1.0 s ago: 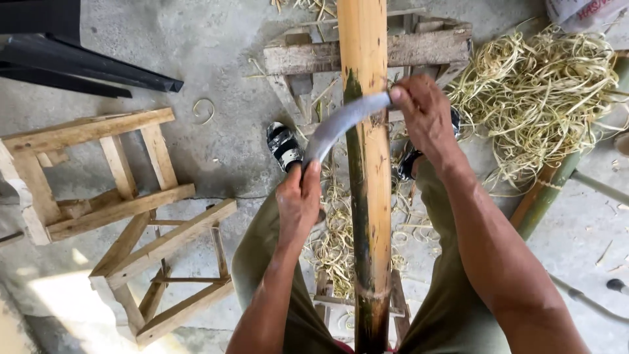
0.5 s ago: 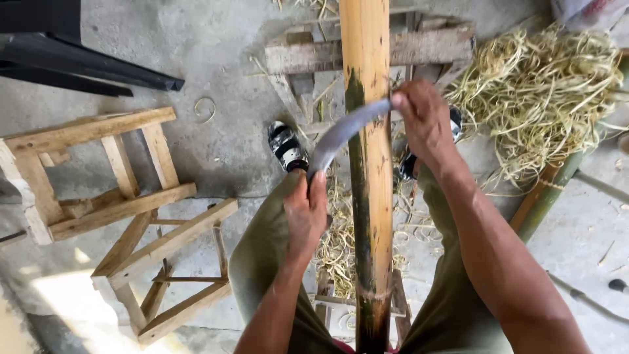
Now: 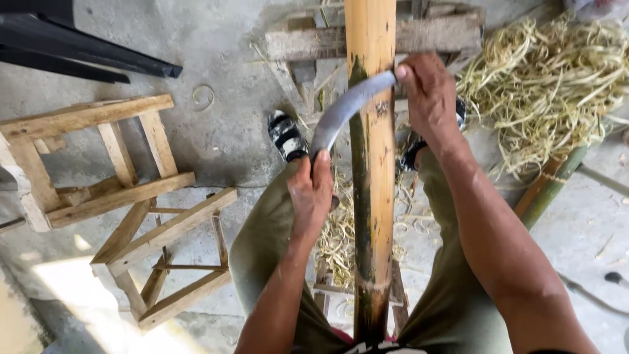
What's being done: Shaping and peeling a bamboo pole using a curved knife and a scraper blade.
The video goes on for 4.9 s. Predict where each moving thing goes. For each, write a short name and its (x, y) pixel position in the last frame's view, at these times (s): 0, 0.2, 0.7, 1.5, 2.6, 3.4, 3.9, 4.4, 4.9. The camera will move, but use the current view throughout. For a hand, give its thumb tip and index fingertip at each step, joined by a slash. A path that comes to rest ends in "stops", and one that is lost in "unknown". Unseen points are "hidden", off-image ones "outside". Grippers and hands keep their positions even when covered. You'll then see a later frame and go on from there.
curved knife with wooden handle: (329, 123) (331, 135) (234, 120) (343, 146) (343, 135) (342, 132) (342, 123) (338, 140) (340, 136)
left hand: (325, 160)/(329, 173) (328, 169)/(331, 181) (261, 155)/(276, 159) (358, 167)/(325, 146) (360, 157)/(320, 142) (360, 156)/(320, 145) (369, 142)/(327, 132) (357, 156)/(316, 145) (356, 156)/(318, 146)
right hand: (398, 66)/(403, 74) (393, 83)/(398, 83) (361, 128)/(402, 74) (425, 90)/(407, 118) (424, 85)/(407, 116) (423, 77)/(405, 105) (429, 66)/(410, 96) (409, 82)/(395, 109) (422, 77)/(406, 104)

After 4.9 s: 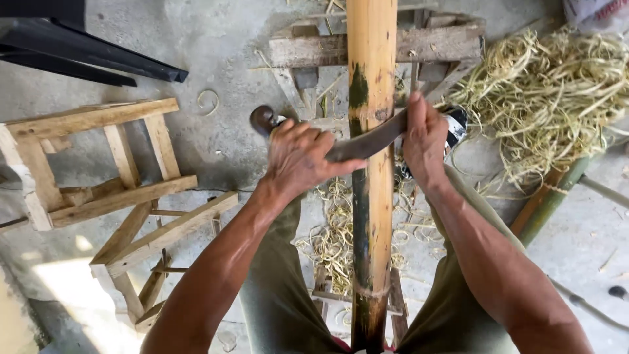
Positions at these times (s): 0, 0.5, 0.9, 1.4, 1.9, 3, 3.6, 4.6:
curved knife with wooden handle: (342, 150) (339, 146) (338, 153) (340, 152) (341, 139) (338, 157) (341, 140) (292, 125)
left hand: (357, 171)/(320, 159) (356, 169)/(317, 160) (356, 173)/(319, 161) (359, 174)/(317, 161) (360, 164)/(320, 153) (363, 165)/(324, 157) (365, 159)/(324, 151) (297, 147)/(269, 167)
right hand: (423, 96)/(406, 121) (413, 87)/(400, 118) (418, 101)/(405, 128) (417, 101)/(402, 130) (421, 87)/(405, 120) (413, 100)/(401, 130) (417, 78)/(404, 110) (435, 78)/(423, 64)

